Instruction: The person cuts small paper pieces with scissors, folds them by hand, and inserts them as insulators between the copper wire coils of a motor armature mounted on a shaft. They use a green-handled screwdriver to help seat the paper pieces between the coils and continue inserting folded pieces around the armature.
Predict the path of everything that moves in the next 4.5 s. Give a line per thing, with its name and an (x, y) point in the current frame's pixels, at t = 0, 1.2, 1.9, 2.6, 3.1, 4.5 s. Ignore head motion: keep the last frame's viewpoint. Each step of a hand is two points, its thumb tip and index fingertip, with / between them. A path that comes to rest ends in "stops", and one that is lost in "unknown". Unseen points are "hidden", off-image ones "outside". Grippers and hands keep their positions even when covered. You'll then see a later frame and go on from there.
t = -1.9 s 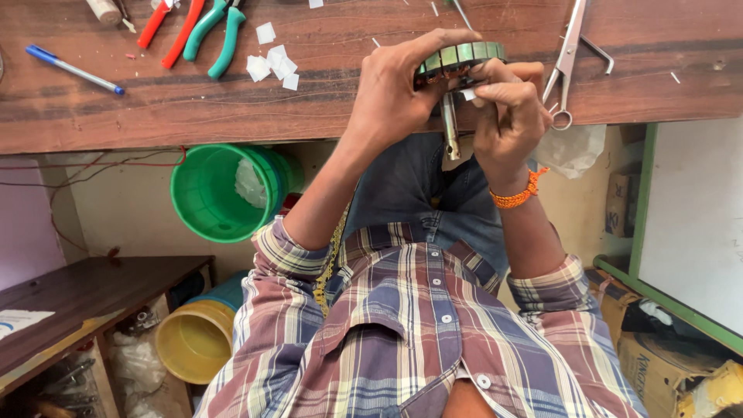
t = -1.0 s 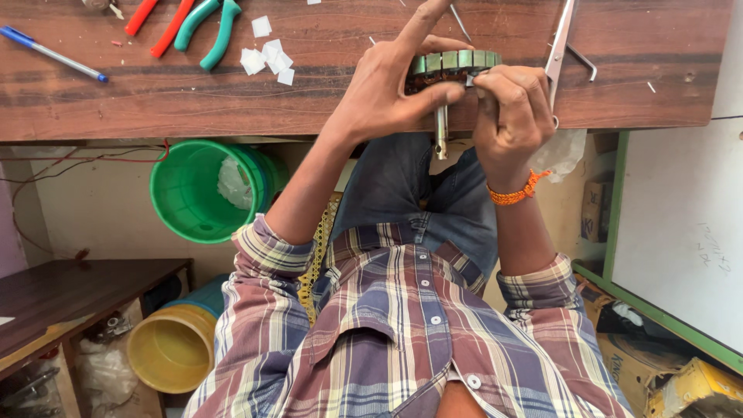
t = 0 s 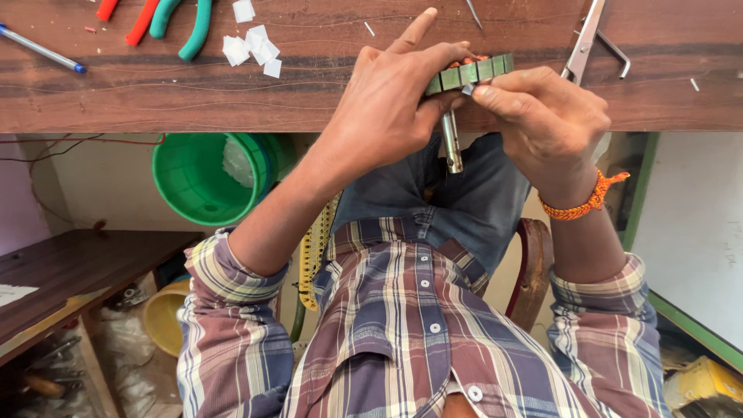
motor armature with copper coils on a shaft: (467, 74) (464, 62) (451, 68) (461, 67) (471, 64) (452, 103)
small white paper piece: (468, 89) (469, 75) (466, 75) (467, 82) (466, 80) (459, 117)
left hand: (449, 97)/(464, 52) (422, 106)/(450, 77) (439, 111)/(422, 38) (454, 86)/(461, 41) (455, 86)/(449, 54) (445, 131)/(442, 75)
right hand: (492, 89)/(481, 86) (489, 79)/(490, 72) (484, 77)/(489, 72) (491, 85)/(489, 81) (491, 87)/(477, 86) (455, 121)/(477, 71)

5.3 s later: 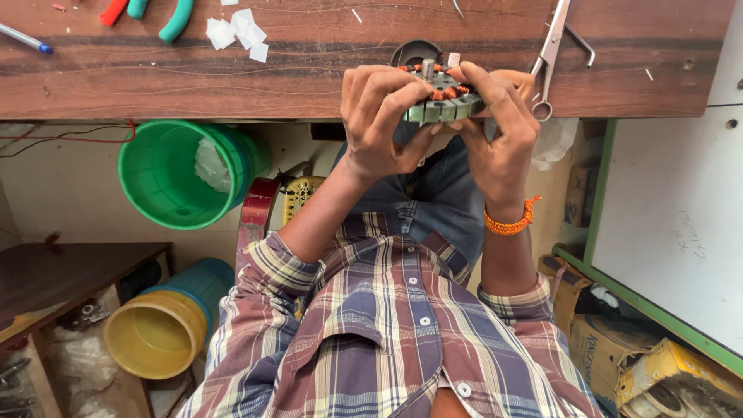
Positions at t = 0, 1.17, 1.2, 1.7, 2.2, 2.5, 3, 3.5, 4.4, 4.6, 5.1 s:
motor armature with copper coils on a shaft: (442, 100) (438, 92) (438, 88) (424, 33) (433, 9) (436, 20) (442, 28) (441, 28) (432, 26) stops
green-handled screwdriver: (457, 7) (457, 7) (457, 7) (457, 7) outside (589, 83) (511, 103) (507, 90) (535, 93) (527, 90) (495, 99)
left hand: (442, 119)/(425, 86) (432, 115)/(422, 68) (427, 112)/(420, 61) (395, 50)/(414, 13) (403, 28)/outside (401, 38)/(425, 6) (422, 59)/(440, 17) (418, 49)/(447, 9) (409, 48)/(429, 17) stops
right hand: (441, 113)/(465, 64) (451, 98)/(470, 58) (453, 93)/(470, 53) outside outside (559, 89)/(595, 63) (476, 98)/(512, 82) (467, 73)/(486, 59) (501, 79)/(513, 64) (492, 80)/(505, 63) (456, 79)/(471, 64)

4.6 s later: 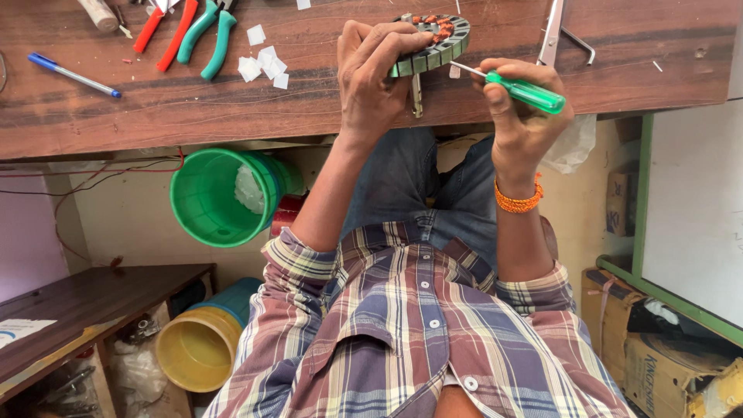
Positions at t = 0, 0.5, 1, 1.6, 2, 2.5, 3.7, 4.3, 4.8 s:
motor armature with copper coils on a shaft: (431, 43) (430, 46) (433, 47) (419, 56) (408, 58) (406, 40) (444, 44) (447, 60) (443, 51)
green-handled screwdriver: (515, 89) (484, 101) (565, 85) (604, 122) (604, 129) (532, 130) (507, 88) (475, 64) (501, 91)
left hand: (415, 63)/(426, 34) (414, 68)/(424, 38) (432, 74)/(432, 35) (416, 70)/(423, 40) (398, 80)/(410, 42) (392, 61)/(398, 15) (433, 67)/(444, 17) (439, 82)/(458, 38) (436, 72)/(443, 26)
right hand: (490, 86)/(504, 69) (456, 87)/(469, 73) (547, 94)/(539, 64) (594, 128)/(569, 123) (582, 131)/(560, 121) (498, 135)/(519, 98) (482, 96)/(484, 66) (496, 82)/(495, 68) (482, 97)/(488, 77)

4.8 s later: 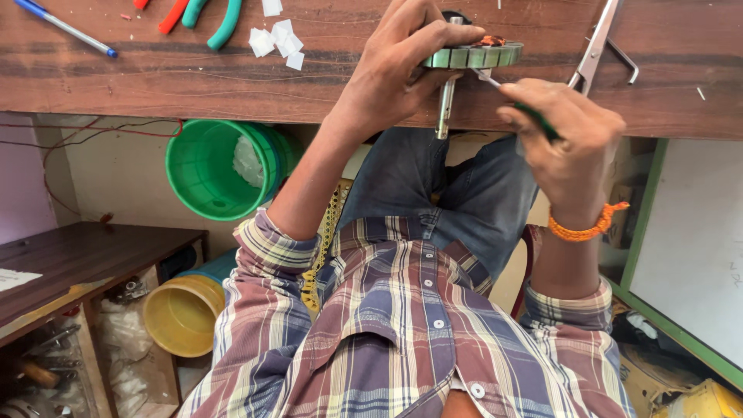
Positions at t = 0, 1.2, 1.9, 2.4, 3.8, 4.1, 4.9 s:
motor armature with copper coils on a shaft: (469, 53) (472, 55) (486, 41) (484, 36) (462, 110) stops
green-handled screwdriver: (527, 111) (587, 86) (619, 155) (608, 168) outside hidden hidden
steel scissors: (594, 51) (594, 51) (594, 51) (594, 51) (580, 142) (565, 204) (481, 222)
small white paper piece: hidden hidden hidden hidden (293, 107) (308, 119) (436, 203)
left hand: (457, 74)/(473, 28) (452, 70)/(475, 34) (460, 64)/(495, 24) (455, 68)/(488, 27) (288, 100)/(272, 83) (292, 123)/(299, 109) (427, 202)/(436, 194)
right hand: (503, 109)/(512, 89) (559, 75)/(562, 57) (661, 138)/(627, 143) (632, 149)/(600, 154) (569, 157)/(602, 117) (543, 199)/(561, 192) (457, 270)/(461, 234)

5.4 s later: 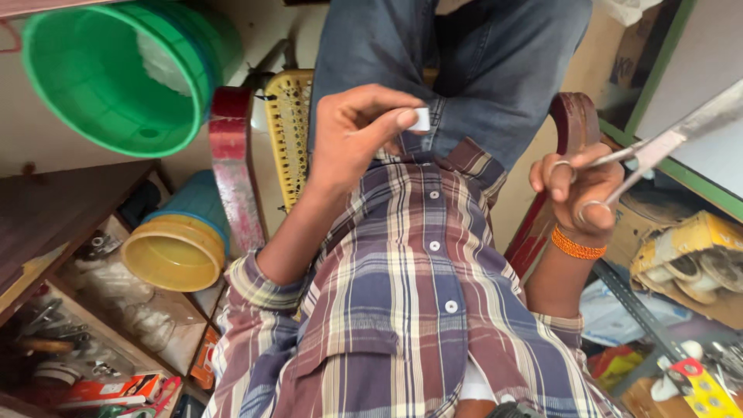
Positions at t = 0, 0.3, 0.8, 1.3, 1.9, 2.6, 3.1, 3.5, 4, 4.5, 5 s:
steel scissors: (659, 147) (662, 173) (570, 113) (449, 113) (457, 113) (673, 5) outside stops
small white paper piece: (419, 118) (393, 120) (409, 118) (438, 80) (449, 76) (435, 58) (455, 88) (455, 70) (444, 71) (453, 36) (489, 34)
left hand: (410, 113)/(416, 105) (380, 114)/(386, 108) (397, 114)/(404, 108) (431, 75)/(435, 64) (444, 68)/(448, 61) (419, 67)/(424, 36) (441, 89)/(445, 83) (446, 71)/(448, 60) (439, 69)/(438, 62) (442, 56)/(439, 25) (472, 62)/(477, 35)
right hand: (602, 221)/(575, 166) (628, 260)/(586, 201) (565, 237)/(501, 190) (445, 210)/(425, 165) (452, 207)/(430, 155) (617, 90)/(651, 29) (492, 90)/(493, 61) (463, 72)/(466, 66) (458, 84)/(464, 72) (457, 38)/(466, 32) (495, 17)/outside

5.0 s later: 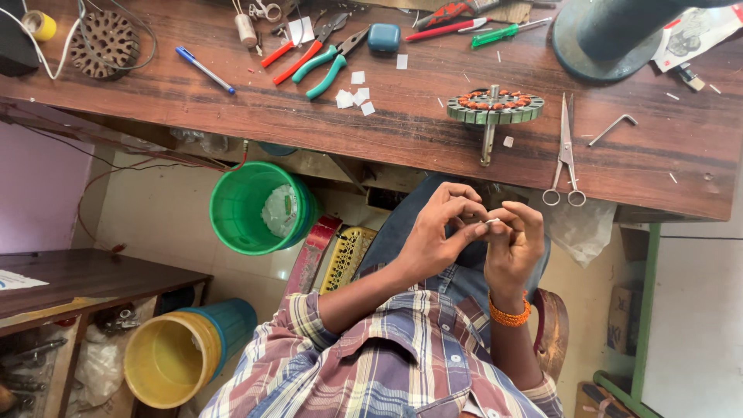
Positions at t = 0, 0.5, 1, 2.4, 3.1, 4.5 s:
small white paper piece: (491, 222) (468, 220) (465, 223) (461, 234) (460, 240) (505, 238)
left hand: (481, 228)/(484, 216) (463, 221)/(464, 212) (460, 224)/(461, 215) (455, 245)/(462, 225) (455, 246)/(449, 237) (477, 117)/(497, 78)
right hand: (495, 219)/(505, 207) (469, 220)/(476, 219) (465, 226)/(471, 222) (470, 231)/(470, 229) (468, 239)/(466, 239) (511, 241)/(510, 242)

